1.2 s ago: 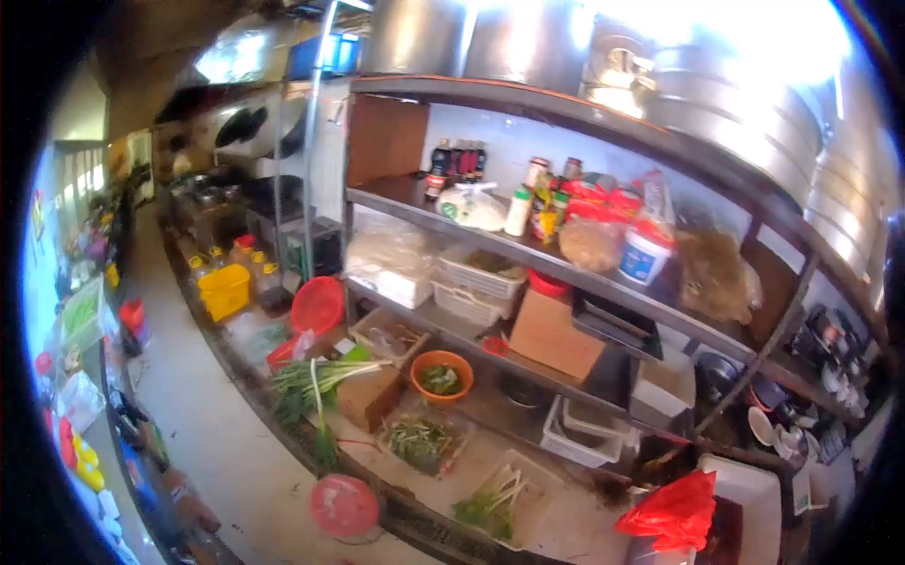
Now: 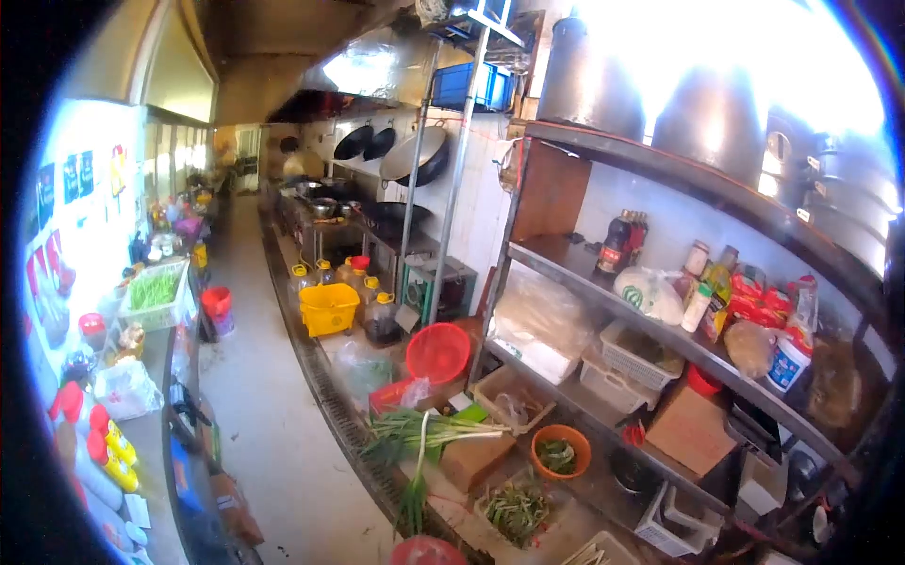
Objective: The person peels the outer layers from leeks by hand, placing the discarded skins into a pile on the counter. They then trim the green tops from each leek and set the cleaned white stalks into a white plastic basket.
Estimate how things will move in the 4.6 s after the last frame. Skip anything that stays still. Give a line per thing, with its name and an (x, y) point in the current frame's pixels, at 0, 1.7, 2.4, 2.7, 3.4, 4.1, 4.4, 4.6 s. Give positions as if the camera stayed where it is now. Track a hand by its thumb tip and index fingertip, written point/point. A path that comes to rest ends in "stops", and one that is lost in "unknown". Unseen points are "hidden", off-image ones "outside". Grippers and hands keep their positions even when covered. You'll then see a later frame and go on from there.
long leek with curved white stalk: (420, 469) (420, 469) (420, 469) (420, 469) (413, 453) (452, 469) (511, 465) (526, 464)
left hand: outside (350, 560)/(350, 560) (439, 525)/(432, 522) (462, 493)/(459, 496) (422, 456)/(415, 457) (457, 476)/(451, 475) (515, 475)/(511, 470) (529, 477)/(530, 473)
right hand: outside outside outside (549, 550)/(552, 554) (523, 506)/(530, 507) (528, 514)/(538, 511) (508, 506)/(521, 497) (505, 493)/(517, 487)

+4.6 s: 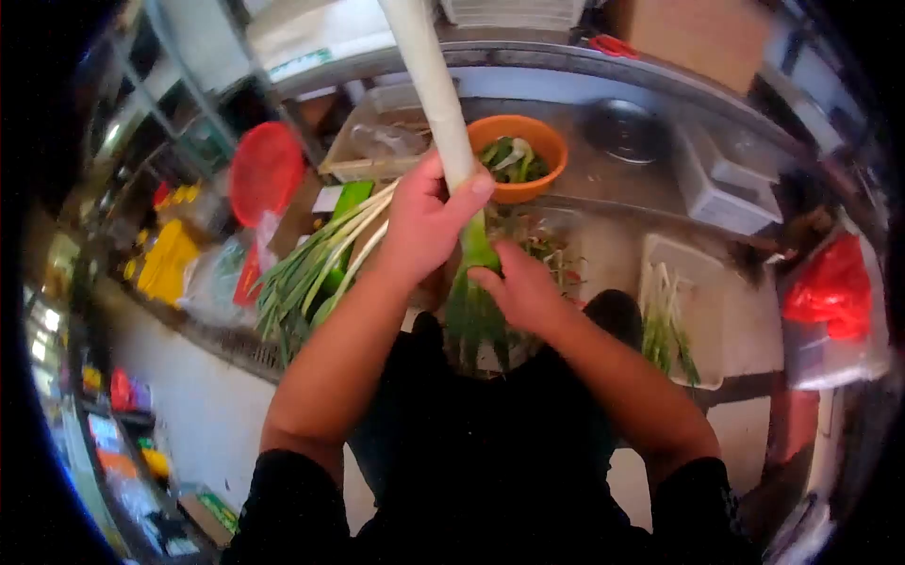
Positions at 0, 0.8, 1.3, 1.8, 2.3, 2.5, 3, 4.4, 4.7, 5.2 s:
long leek with curved white stalk: (460, 169) (461, 189) (377, 160) (419, 170) (419, 166) (417, 168) (402, 164) (420, 169) (375, 169) (395, 173)
bunch of green leek leaves: hidden hidden hidden hidden hidden hidden (491, 249) (454, 245) stops
left hand: (493, 188)/(487, 177) (468, 190)/(463, 196) (391, 146)/(396, 162) (420, 157)/(423, 162) (415, 160)/(426, 156) (409, 157)/(419, 154) (411, 161)/(420, 163) (423, 178)/(426, 176) (381, 169)/(387, 169) (398, 157)/(406, 156)
right hand: (474, 276)/(488, 243) (463, 243)/(475, 235) (465, 287)/(477, 278) (464, 223)/(475, 219) (434, 216)/(446, 211) (431, 215)/(442, 209) (456, 255)/(462, 242) (449, 248)/(450, 238) (431, 239)/(441, 235) (430, 238)/(438, 237)

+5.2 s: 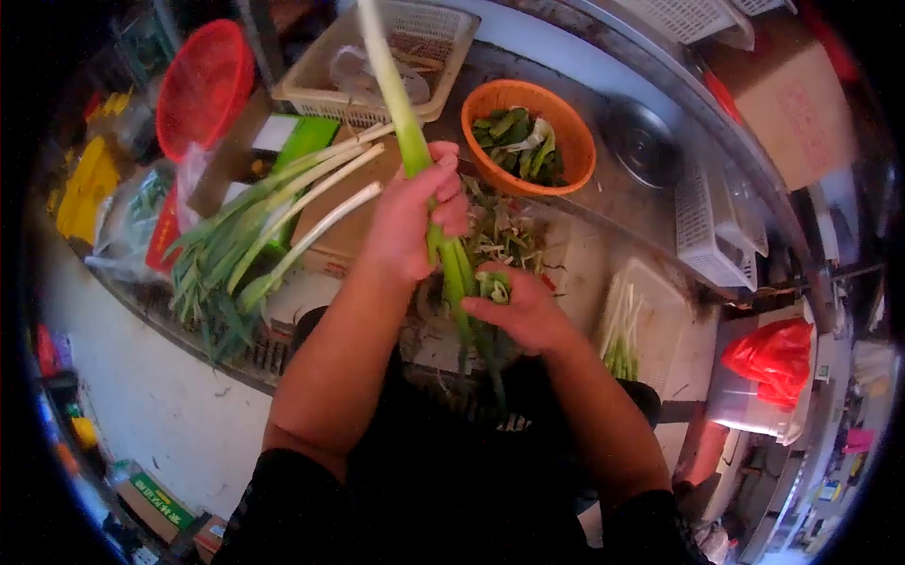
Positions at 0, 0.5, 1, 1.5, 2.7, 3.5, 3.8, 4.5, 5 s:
long leek with curved white stalk: (417, 162) (410, 160) (329, 144) (495, 127) (658, 251) (611, 250) (620, 262) (586, 261) (574, 259)
bunch of green leek leaves: (492, 308) (490, 317) (498, 385) (576, 340) (670, 286) (633, 307) (638, 312) (701, 335) (743, 374)
left hand: (445, 151)/(453, 149) (434, 154)/(449, 155) (348, 123)/(350, 141) (516, 238)/(512, 224) (544, 271)/(542, 243) (541, 267)/(545, 235) (547, 279)/(542, 251) (542, 279)/(543, 257) (512, 249)/(518, 228)
right hand: (465, 302)/(467, 289) (469, 321)/(489, 302) (481, 377)/(484, 365) (545, 329)/(558, 311) (720, 244)/(716, 229) (670, 259)/(676, 260) (669, 273)/(680, 265) (754, 342)/(759, 344) (807, 355)/(803, 341)

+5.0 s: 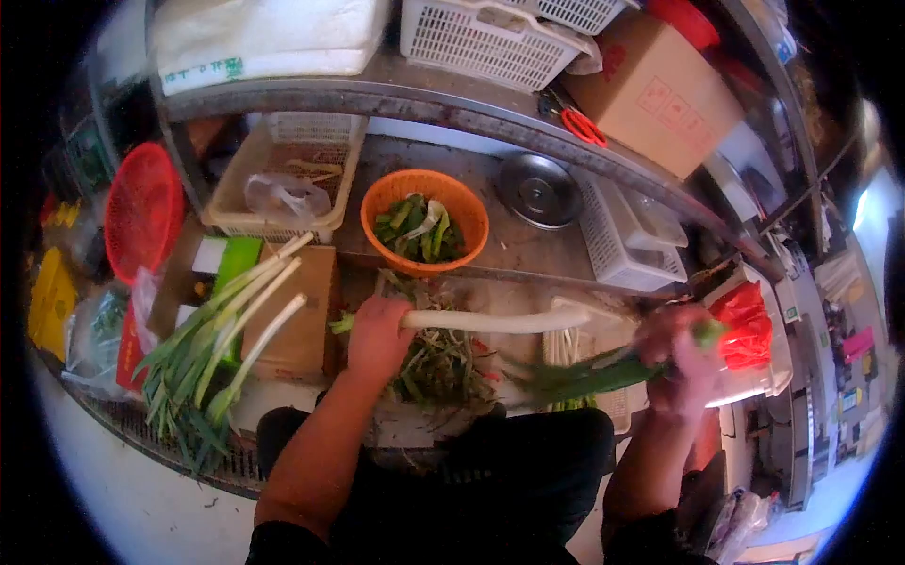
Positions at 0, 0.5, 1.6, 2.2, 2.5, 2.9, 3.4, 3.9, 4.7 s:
long leek with curved white stalk: (464, 322) (476, 317) (494, 338) (498, 338) (501, 339) (498, 334) (495, 324) (501, 343) (501, 339)
bunch of green leek leaves: (615, 371) (600, 363) (595, 348) (591, 359) (587, 357) (586, 362) (582, 369) (576, 357) (564, 364)
left hand: (410, 328)/(409, 310) (413, 332)/(417, 317) (438, 358)/(441, 342) (447, 363)/(449, 345) (454, 366)/(452, 348) (444, 358)/(445, 342) (446, 357)/(445, 340) (455, 368)/(453, 352) (473, 374)/(459, 361)
right hand: (677, 331)/(675, 320) (589, 331)/(603, 304) (621, 320)/(622, 310) (609, 306)/(612, 301) (610, 304)/(612, 298) (613, 299)/(613, 297) (616, 304)/(616, 303) (593, 310)/(599, 312) (569, 330)/(576, 317)

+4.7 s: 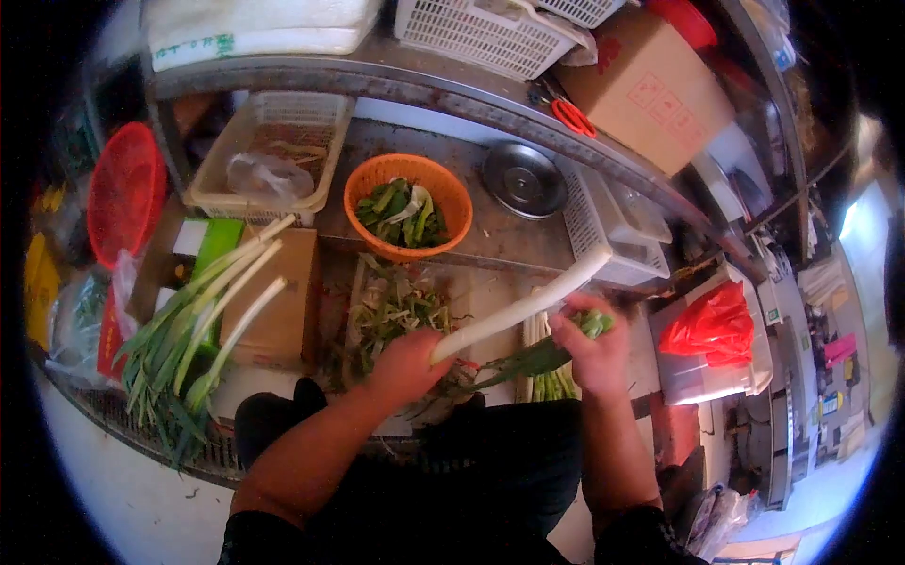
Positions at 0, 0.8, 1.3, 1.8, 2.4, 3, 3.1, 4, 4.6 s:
long leek with curved white stalk: (484, 326) (464, 306) (455, 306) (477, 332) (477, 330) (473, 327) (459, 310) (384, 297) (388, 298)
bunch of green leek leaves: (549, 353) (542, 380) (575, 358) (562, 334) (562, 340) (555, 349) (558, 351) (532, 367) (461, 347)
thin translucent strip of leek skin: hidden hidden hidden hidden hidden (547, 294) (521, 299) (440, 306) hidden
left hand: (455, 361)/(440, 348) (443, 345)/(426, 328) (437, 343)/(427, 327) (438, 368)/(442, 355) (440, 363)/(438, 345) (438, 368)/(445, 359) (436, 363)/(444, 355) (392, 313)/(412, 318) (396, 323)/(435, 310)
right hand: (554, 318)/(561, 305) (557, 339)/(563, 334) (649, 289)/(651, 295) (569, 265)/(575, 267) (573, 271)/(577, 270) (584, 279)/(586, 279) (582, 279)/(587, 283) (513, 319)/(529, 292) (431, 331)/(445, 320)

